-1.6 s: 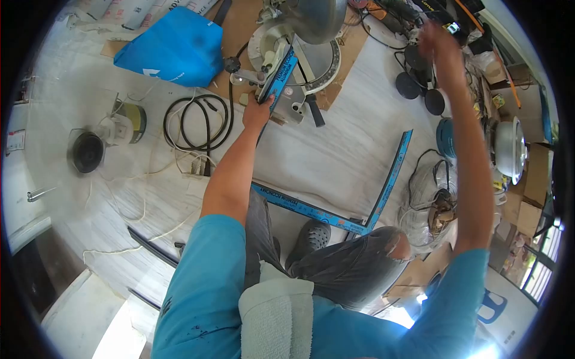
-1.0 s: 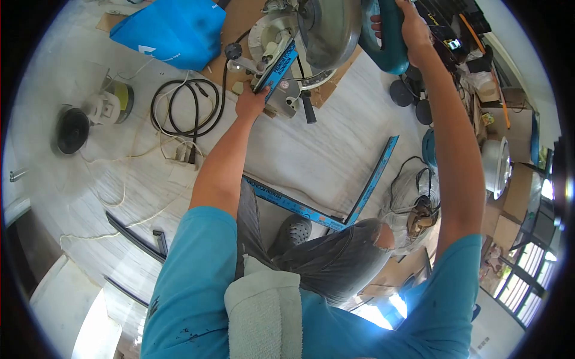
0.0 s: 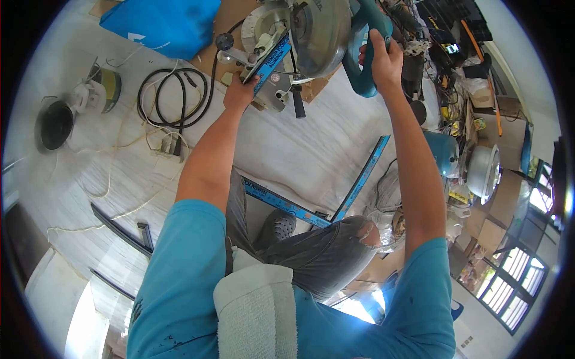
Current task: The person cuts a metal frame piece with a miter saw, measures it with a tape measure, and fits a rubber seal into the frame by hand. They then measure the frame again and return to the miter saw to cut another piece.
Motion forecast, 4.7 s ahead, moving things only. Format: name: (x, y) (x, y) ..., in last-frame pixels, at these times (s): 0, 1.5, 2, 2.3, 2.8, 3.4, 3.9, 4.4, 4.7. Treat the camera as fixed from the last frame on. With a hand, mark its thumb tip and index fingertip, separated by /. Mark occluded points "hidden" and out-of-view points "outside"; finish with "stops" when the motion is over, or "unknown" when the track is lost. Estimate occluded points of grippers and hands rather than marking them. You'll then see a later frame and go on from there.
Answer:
U-shaped black metal frame with blue film on one side: (281, 204) (280, 203) (281, 204) (283, 203) (281, 202) (274, 197) (297, 228) (416, 243) (393, 219)
miter saw with teal handle: (319, 38) (317, 39) (317, 37) (316, 38) (310, 35) outside stops
left hand: (258, 75)/(240, 73) (258, 76)/(239, 73) (258, 75)/(239, 72) (258, 76)/(240, 74) (258, 75)/(240, 72) (257, 77)/(241, 71) (320, 108)/(307, 116) (483, 329)/(470, 285) (388, 310)/(379, 279)
right hand: (374, 30)/(368, 38) (367, 39)/(362, 48) (366, 42)/(360, 50) (364, 44)/(359, 52) (354, 56)/(349, 61) (363, 167)/(379, 162) (371, 246)/(384, 246) (338, 234)/(346, 229) (298, 244)/(309, 239)

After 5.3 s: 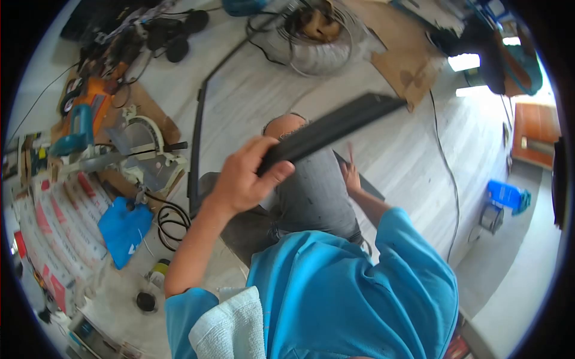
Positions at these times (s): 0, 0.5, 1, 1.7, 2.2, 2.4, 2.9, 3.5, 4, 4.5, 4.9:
U-shaped black metal frame with blue film on one side: (195, 153) (212, 151) (206, 161) (210, 152) (210, 152) (210, 152) (210, 152) (210, 152) (210, 152) (202, 137) (155, 127)
teal and red tape measure with yellow blade: hidden (372, 157) (324, 179) (436, 158) (445, 162) (445, 172) (435, 167) (435, 165) (435, 185) (446, 205) (493, 178)
left hand: (292, 169)/(277, 150) (316, 205)/(307, 183) (299, 187)/(301, 164) (210, 216)/(213, 216) (214, 216)/(215, 218) (211, 217)/(212, 217) (208, 219)/(210, 219) (208, 219)/(209, 219) (176, 183)/(181, 183) (211, 135)/(206, 137) (167, 120)/(157, 115)
right hand: (340, 172)/(342, 165) (381, 148)/(365, 148) (334, 197)/(299, 134) (410, 146)/(418, 144) (419, 156)/(421, 160) (412, 170)/(424, 174) (406, 166)/(417, 172) (406, 164)/(416, 169) (409, 181)/(412, 190) (433, 184)/(423, 196) (487, 137)/(466, 132)

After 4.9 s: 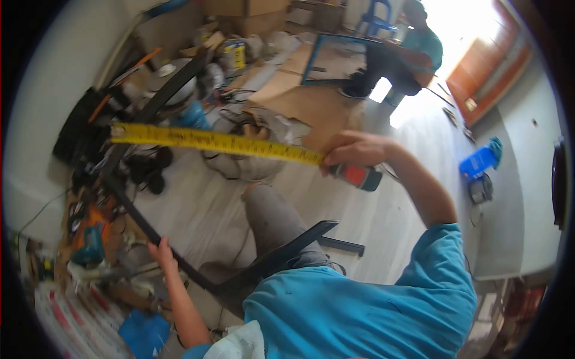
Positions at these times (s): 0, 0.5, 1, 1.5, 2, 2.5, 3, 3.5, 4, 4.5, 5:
U-shaped black metal frame with blue film on one side: (157, 242) (100, 218) (118, 243) (127, 282) (104, 286) (103, 283) (111, 233) (106, 236) (108, 237) (106, 241) (107, 244)
teal and red tape measure with yellow blade: (359, 176) (233, 43) (230, 105) (245, 129) (282, 220) (303, 140) (406, 103) (403, 100) (396, 100) stops
left hand: (165, 237)/(156, 234) (135, 217)/(123, 221) (157, 234)/(138, 229) (70, 241)/(62, 232) (49, 235)/(29, 232) (47, 230)/(38, 215) (35, 227)/(47, 216) (38, 215)/(40, 201) (43, 215)/(40, 207) (40, 218)/(42, 204) (42, 220)/(44, 205)
right hand: (327, 161)/(322, 167) (137, 21)/(102, 9) (162, 76)/(146, 58) (156, 86)/(143, 64) (211, 113)/(230, 118) (205, 97)/(225, 86) (368, 52)/(368, 61) (397, 56)/(364, 58) (402, 58)/(366, 62) (408, 63)/(366, 64) (406, 71)/(368, 72)

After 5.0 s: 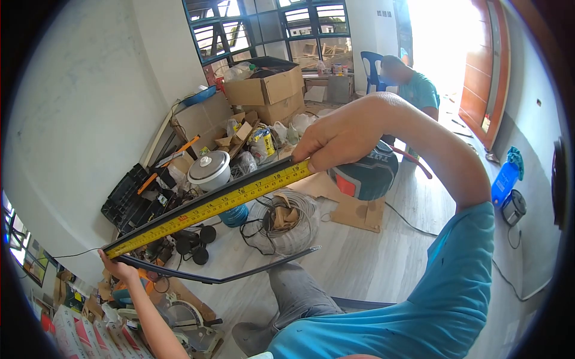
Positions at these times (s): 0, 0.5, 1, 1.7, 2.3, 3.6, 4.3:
U-shaped black metal frame with blue film on one side: (164, 271) (164, 269) (163, 268) (164, 270) (173, 264) (169, 276) (179, 303)
teal and red tape measure with yellow blade: (363, 173) (362, 170) (359, 167) (359, 179) (350, 143) (325, 238) hidden
left hand: (100, 254)/(104, 245) (101, 255)/(109, 247) (101, 255)/(109, 248) (101, 255)/(110, 245) (103, 246)/(111, 244) (130, 235)/(102, 228) (133, 244)/(117, 249)
right hand: (315, 167)/(306, 170) (307, 164)/(302, 169) (301, 163)/(300, 168) (303, 179)/(298, 191) (302, 149)/(301, 161) (319, 207)/(288, 204) (338, 293)/(348, 287)

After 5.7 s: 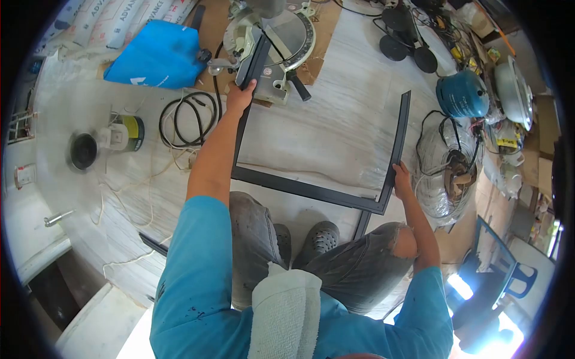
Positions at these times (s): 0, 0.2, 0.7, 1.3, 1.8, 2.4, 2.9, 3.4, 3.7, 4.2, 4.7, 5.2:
U-shaped black metal frame with blue film on one side: (307, 190) (307, 190) (319, 194) (231, 142) (390, 146) (390, 149) (390, 149) (390, 150) (386, 149) (390, 148) (390, 148) (328, 197)
miter saw with teal handle: (265, 11) (265, 11) (265, 11) (274, 10) (298, 17) (328, 28) (332, 21) outside (335, 1) outside outside outside
left hand: (256, 80)/(236, 83) (251, 80)/(236, 83) (251, 79)/(236, 84) (249, 85)/(252, 85) (252, 88)/(251, 91) (258, 88)/(258, 90) (260, 88)/(260, 91) (261, 87)/(262, 89) (266, 88)/(267, 90) (267, 87)/(269, 89) (265, 85)/(271, 86) (251, 80)/(233, 82)
right hand: (394, 165)/(392, 160) (393, 165)/(390, 163) (408, 32)/(403, 25) outside (380, 4)/(390, 6) (389, 13)/(398, 18) (392, 14)/(400, 22) (396, 9)/(403, 20) (408, 14)/(412, 27) (411, 11)/(413, 25) (411, 5)/(411, 22) outside

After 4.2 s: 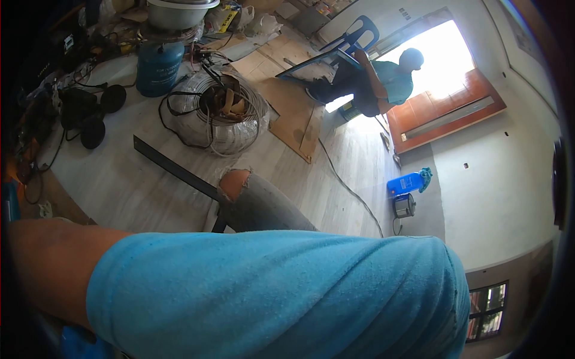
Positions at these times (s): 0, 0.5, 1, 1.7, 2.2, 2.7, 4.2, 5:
U-shaped black metal frame with blue film on one side: (178, 171) (178, 172) (209, 256) (205, 268) (202, 270) stops
miter saw with teal handle: (27, 208) hidden hidden (35, 283) (40, 280) (58, 272) stops
left hand: (111, 281)/(112, 278) (109, 282)/(110, 276) (105, 297)/(106, 310) stops

